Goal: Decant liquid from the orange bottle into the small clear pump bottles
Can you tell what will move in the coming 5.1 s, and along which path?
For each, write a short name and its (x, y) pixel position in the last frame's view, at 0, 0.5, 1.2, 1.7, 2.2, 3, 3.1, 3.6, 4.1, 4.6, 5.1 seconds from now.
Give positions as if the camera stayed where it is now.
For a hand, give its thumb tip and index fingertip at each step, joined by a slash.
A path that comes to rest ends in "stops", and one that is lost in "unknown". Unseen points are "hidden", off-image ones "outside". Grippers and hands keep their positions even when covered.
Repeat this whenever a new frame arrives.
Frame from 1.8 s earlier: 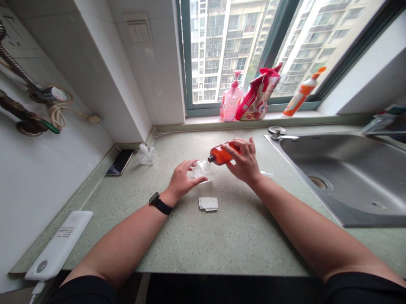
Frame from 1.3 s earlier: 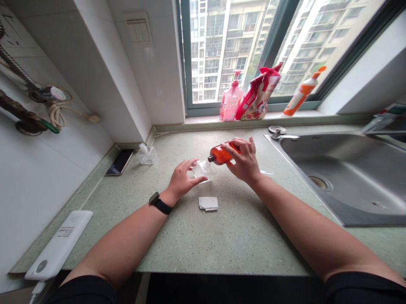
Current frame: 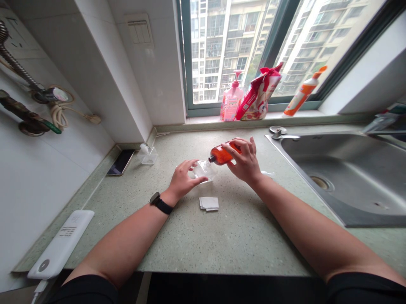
orange bottle: (223, 154) (223, 154) (223, 153) (223, 153) (223, 154) (223, 154) (223, 154) (222, 155) (224, 153) (245, 146) (252, 151)
right hand: (228, 158)/(221, 144) (228, 158)/(222, 144) (228, 158)/(221, 144) (228, 158)/(221, 144) (228, 158)/(221, 145) (228, 159)/(220, 145) (228, 159)/(220, 144) (228, 159)/(220, 145) (226, 159)/(224, 141) (236, 151)/(248, 138) (242, 156)/(254, 146)

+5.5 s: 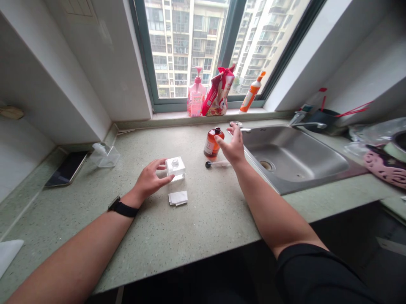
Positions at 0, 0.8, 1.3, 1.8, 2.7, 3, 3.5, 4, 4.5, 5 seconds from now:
small clear square pump bottle: (175, 169) (170, 162) (177, 167) (180, 171) (177, 169) (175, 165) (173, 163) (171, 162) (167, 160) (172, 165)
folded white tissue: (178, 198) (178, 198) (190, 153) (188, 159) (180, 164) (182, 161) (186, 154) (179, 166) (179, 196) (181, 195)
left hand: (173, 176)/(169, 162) (171, 171)/(162, 158) (175, 179)/(171, 161) (178, 182)/(175, 163) (175, 179)/(174, 161) (173, 174)/(168, 158) (173, 174)/(166, 156) (173, 173)/(165, 157) (169, 169)/(159, 155) (173, 173)/(165, 160)
right hand: (214, 138)/(226, 126) (180, 197)/(181, 195) (192, 156)/(192, 156) (190, 160)/(186, 162) (189, 168)/(176, 168) (188, 167)/(177, 163) (194, 159)/(184, 152) (186, 169)/(177, 170) (182, 194)/(177, 193) (200, 163)/(200, 164)

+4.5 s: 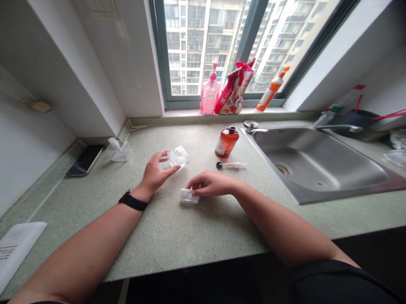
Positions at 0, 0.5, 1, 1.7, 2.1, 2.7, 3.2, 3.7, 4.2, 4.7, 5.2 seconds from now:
small clear square pump bottle: (178, 158) (183, 163) (187, 169) stops
white pump head with tube: (237, 165) (237, 164) (237, 164) (208, 149) (201, 142) (198, 150) (185, 153) (183, 155) stops
left hand: (180, 167)/(170, 153) (184, 172)/(176, 158) (186, 177)/(181, 161) (185, 178)/(182, 162) (186, 177)/(180, 161) (186, 176)/(180, 162) stops
right hand: (192, 194)/(187, 192) (212, 163)/(212, 165) (237, 169)/(234, 162) (211, 154)/(209, 148) (201, 147)/(201, 143) (198, 157)/(194, 151) (188, 163)/(179, 150) (186, 165)/(177, 150) (187, 164)/(177, 148) (187, 165)/(179, 152) (187, 165)/(183, 151)

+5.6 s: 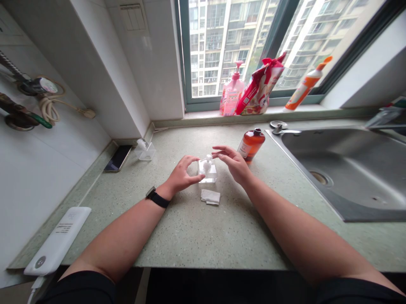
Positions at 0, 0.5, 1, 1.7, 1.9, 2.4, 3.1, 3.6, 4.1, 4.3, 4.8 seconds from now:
small clear square pump bottle: (207, 172) (207, 172) (207, 172) (207, 172) (207, 172) (207, 172) (204, 169) (175, 169) (129, 168) (133, 165) (148, 153)
white pump head with tube: (209, 159) (209, 159) (208, 160) (208, 159) (208, 159) (207, 160) (205, 159) (172, 157) (122, 155) (128, 154) (143, 144)
left hand: (205, 177)/(201, 162) (204, 177)/(201, 163) (205, 176)/(201, 162) (205, 177)/(201, 162) (204, 177)/(202, 161) (206, 177)/(200, 163) (206, 176)/(199, 163) (177, 175)/(165, 167) (135, 167)/(120, 168) (139, 165)/(124, 166) (131, 149)/(116, 146)
right hand: (216, 156)/(211, 150) (218, 156)/(212, 148) (217, 161)/(210, 152) (207, 167)/(204, 157) (207, 168)/(203, 154) (206, 167)/(206, 154) (204, 167)/(206, 152) (203, 168)/(205, 152) (204, 167)/(201, 157) stops

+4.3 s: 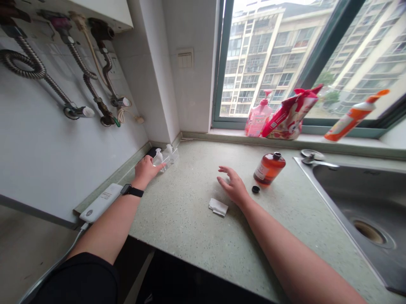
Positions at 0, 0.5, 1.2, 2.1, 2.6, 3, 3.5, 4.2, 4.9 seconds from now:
small clear square pump bottle: (160, 163) (170, 155) stops
small clear square pump bottle: (172, 155) (172, 155) (172, 154) (220, 172) (271, 146) (316, 161) (296, 174) (294, 169) (295, 167)
white pump head with tube: (159, 153) (171, 147) (171, 147) (171, 147) (171, 147) (171, 147) (171, 147) (171, 147) hidden
left hand: (164, 164)/(153, 162) (161, 150)/(152, 146) (170, 160)/(164, 147) (219, 181)/(224, 156) (207, 169)/(206, 162) (209, 173)/(209, 168) (210, 174)/(210, 169) (210, 175)/(211, 169) (189, 155)/(184, 143)
right hand: (218, 178)/(217, 169) (218, 177)/(218, 169) (217, 178)/(216, 170) (215, 181)/(222, 161) (266, 159)/(291, 133) (313, 165)/(339, 151) (288, 175)/(306, 162) (283, 172)/(304, 161) (283, 164)/(291, 153)

